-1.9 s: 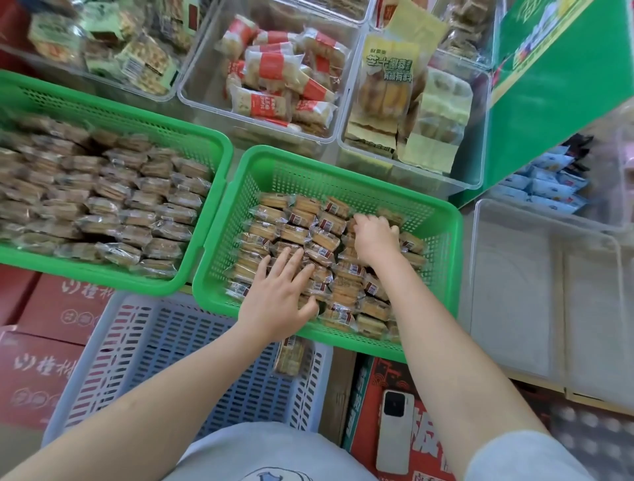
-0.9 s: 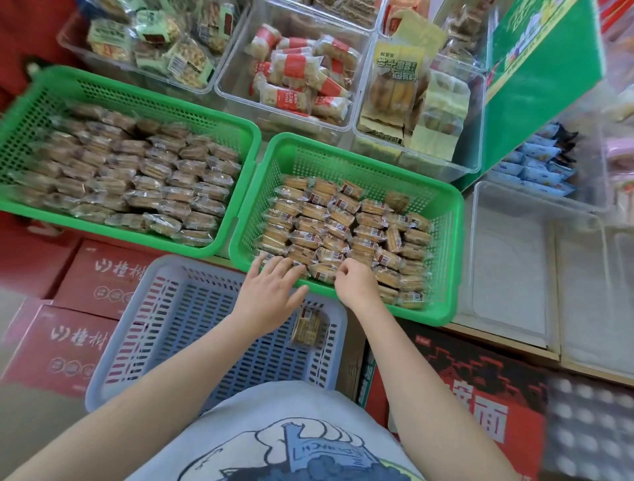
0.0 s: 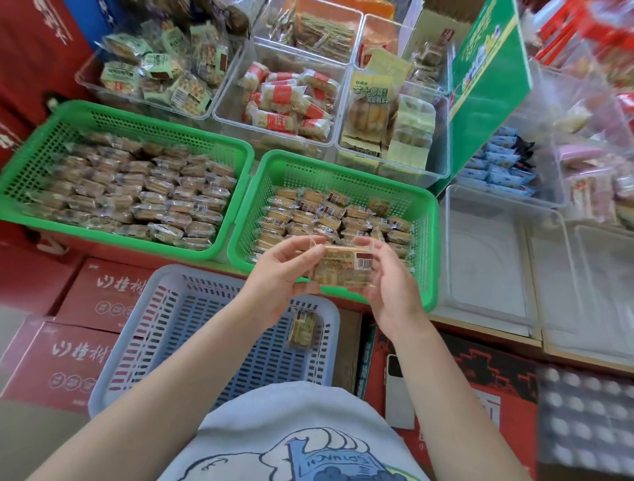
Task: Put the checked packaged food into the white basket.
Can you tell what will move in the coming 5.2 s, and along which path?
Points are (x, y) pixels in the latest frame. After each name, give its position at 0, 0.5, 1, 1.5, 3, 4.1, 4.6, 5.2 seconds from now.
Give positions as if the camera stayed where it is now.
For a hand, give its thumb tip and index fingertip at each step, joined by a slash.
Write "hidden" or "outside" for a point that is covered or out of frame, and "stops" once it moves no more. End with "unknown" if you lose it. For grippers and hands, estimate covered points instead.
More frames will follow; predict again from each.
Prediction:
clear-wrapped toasted bun slice packet: (344, 266) (351, 282) (340, 291) (326, 284) (318, 268) stops
clear-wrapped toasted bun slice packet: (322, 257) (322, 257) (322, 257) (322, 257) (322, 257) (320, 255) (338, 239) (343, 250)
left hand: (323, 248)/(327, 242) (319, 266)/(327, 259) (293, 274)/(300, 284) (283, 256)/(289, 270) (298, 270)/(298, 267) (314, 271)/(310, 269) (312, 266)/(309, 264) (318, 238)/(327, 235)
right hand: (373, 245)/(353, 245) (389, 251)/(363, 249) (389, 268)/(382, 278) (367, 253)/(352, 281) (320, 273)/(318, 263) (336, 259)/(331, 248) (361, 235)/(358, 238) (370, 226)/(348, 246)

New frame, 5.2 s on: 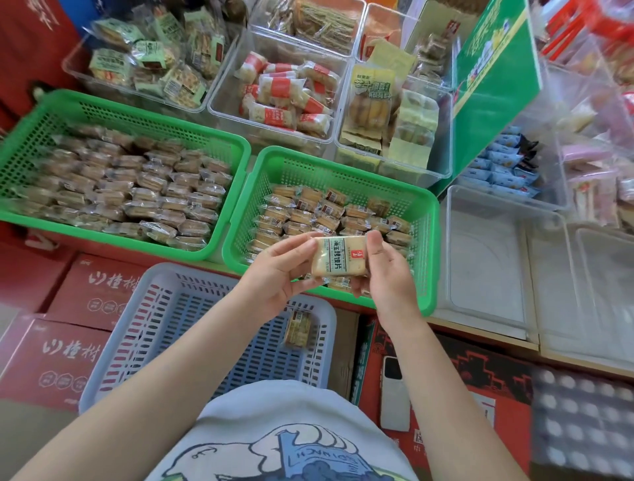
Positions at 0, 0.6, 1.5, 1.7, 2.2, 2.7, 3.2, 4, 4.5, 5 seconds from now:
clear-wrapped toasted bun slice packet: (342, 256) (352, 285) (371, 281) (354, 285) (339, 286) (343, 247) (316, 257) stops
clear-wrapped toasted bun slice packet: (320, 244) (320, 244) (320, 244) (320, 244) (320, 244) (320, 244) (320, 244) (319, 242) (344, 222) (339, 246)
left hand: (316, 244)/(325, 239) (320, 271)/(315, 274) (337, 298)/(340, 265) (326, 282)/(332, 264) (319, 260)/(329, 264) (299, 263)/(301, 247) (300, 267)/(293, 249) (311, 268)/(310, 257) (311, 260)/(312, 248) (314, 255)/(322, 236)
right hand: (370, 232)/(347, 252) (389, 256)/(384, 272) (411, 256)/(398, 274) (389, 251)/(383, 268) (360, 250)/(362, 275) (347, 253)/(356, 240) (325, 263)/(319, 252) (333, 239)/(329, 237) (376, 217)/(372, 221) (370, 234)/(362, 252)

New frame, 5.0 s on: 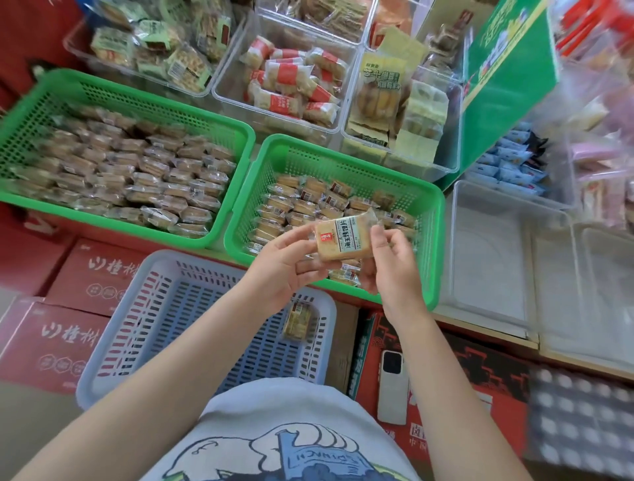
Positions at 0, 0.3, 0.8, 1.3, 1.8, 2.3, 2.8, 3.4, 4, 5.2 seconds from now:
clear-wrapped toasted bun slice packet: (344, 237) (353, 254) (359, 263) (342, 271) (342, 283) (328, 255) (328, 233) (321, 238) stops
clear-wrapped toasted bun slice packet: (326, 224) (326, 224) (326, 224) (326, 224) (326, 224) (326, 224) (326, 224) (326, 224) (328, 224) (354, 260)
left hand: (318, 245)/(327, 227) (325, 274)/(333, 269) (321, 273)/(326, 278) (315, 250)/(328, 245) (321, 246)/(329, 262) (294, 236)/(307, 240) (304, 249)/(303, 232) (316, 245)/(319, 223) (316, 247)/(317, 231) (325, 240)/(332, 240)
right hand: (376, 226)/(367, 244) (387, 243)/(366, 264) (394, 258)/(384, 268) (371, 277)/(374, 286) (369, 268)/(365, 266) (334, 250)/(340, 247) (335, 243)/(337, 230) (330, 238)/(330, 240) (340, 217)/(340, 221) (383, 236)/(370, 238)

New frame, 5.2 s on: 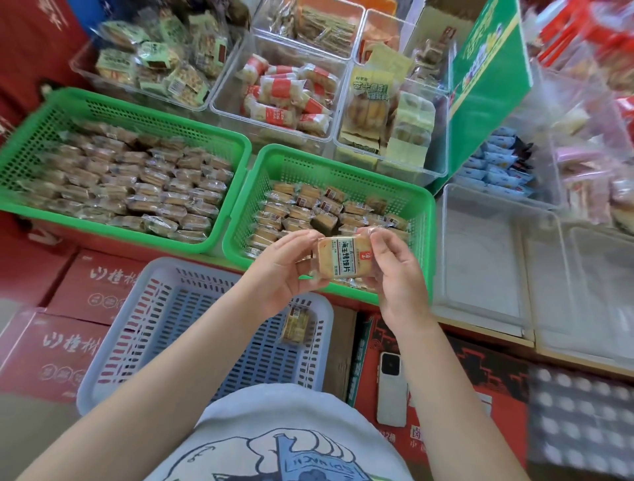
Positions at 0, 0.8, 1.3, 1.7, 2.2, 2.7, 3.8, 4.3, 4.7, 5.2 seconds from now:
clear-wrapped toasted bun slice packet: (346, 257) (361, 275) (355, 264) (341, 256) (353, 219) (328, 226) (324, 230) (324, 230) hidden hidden
clear-wrapped toasted bun slice packet: (328, 206) (328, 206) (328, 206) (328, 206) (328, 206) (328, 206) (323, 214) (327, 200) (341, 201) (347, 241)
left hand: (318, 238)/(325, 239) (319, 267)/(324, 274) (324, 278)/(320, 274) (319, 248)/(318, 245) (303, 251)/(301, 227) (309, 248)/(307, 224) (315, 243)/(315, 224) (315, 243)/(314, 225) (308, 193)/(327, 204) (319, 235)/(332, 225)
right hand: (372, 234)/(360, 236) (403, 252)/(391, 253) (393, 251)/(384, 254) (377, 237)/(365, 240) (355, 225)/(359, 221) (335, 236)/(334, 223) (335, 217)/(334, 212) (342, 200)/(341, 202) (369, 213)/(369, 213) (375, 230)/(367, 236)

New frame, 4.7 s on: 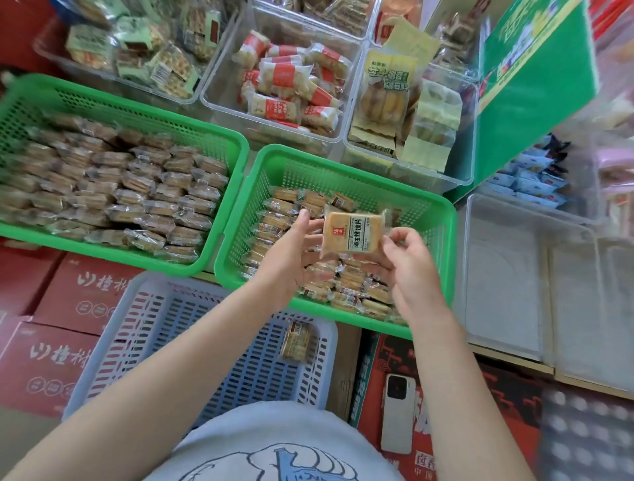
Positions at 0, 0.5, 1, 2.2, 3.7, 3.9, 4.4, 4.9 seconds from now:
clear-wrapped toasted bun slice packet: (353, 233) (360, 302) (354, 342) (328, 355) (343, 262) (343, 236) (335, 233) (334, 237)
left hand: (313, 218)/(334, 230) (325, 290)/(342, 270) (310, 314)/(313, 317) (300, 334)/(304, 341) (326, 268)/(323, 246) (317, 238)/(310, 215) (313, 249)/(310, 223) (327, 246)/(327, 226)
right hand: (384, 242)/(385, 243) (395, 282)/(384, 287) (395, 320)/(392, 330) (413, 342)/(407, 351) (360, 242)/(359, 244) (352, 234)/(356, 228) (345, 241)/(340, 228) (346, 218)/(347, 211)

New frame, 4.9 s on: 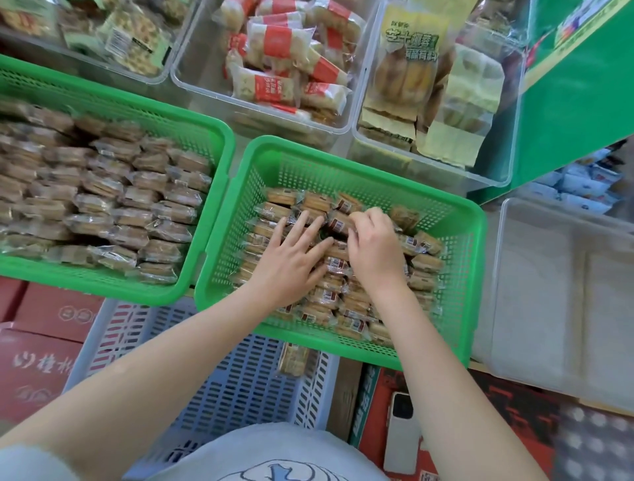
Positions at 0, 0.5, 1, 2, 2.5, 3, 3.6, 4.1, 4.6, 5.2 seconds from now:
clear-wrapped toasted bun slice packet: (341, 224) (341, 224) (372, 219) (352, 410) (355, 437) outside (387, 450) (336, 405) (335, 301) (349, 229)
left hand: (329, 262)/(330, 235) (330, 262)/(331, 233) (333, 260)/(333, 231) (297, 389)/(307, 369) (292, 402)/(292, 419) (315, 443)/(327, 451) (333, 458)/(334, 460) (317, 392)/(324, 374) (321, 303)/(308, 268) (319, 247)/(318, 210)
right hand: (353, 229)/(354, 220) (346, 231)/(352, 212) (385, 233)/(393, 221) (405, 413)/(379, 402) (419, 424)/(412, 428) (430, 463)/(391, 455) (437, 423)/(425, 435) (362, 417)/(379, 397) (353, 298)/(358, 290) (354, 236)/(360, 227)

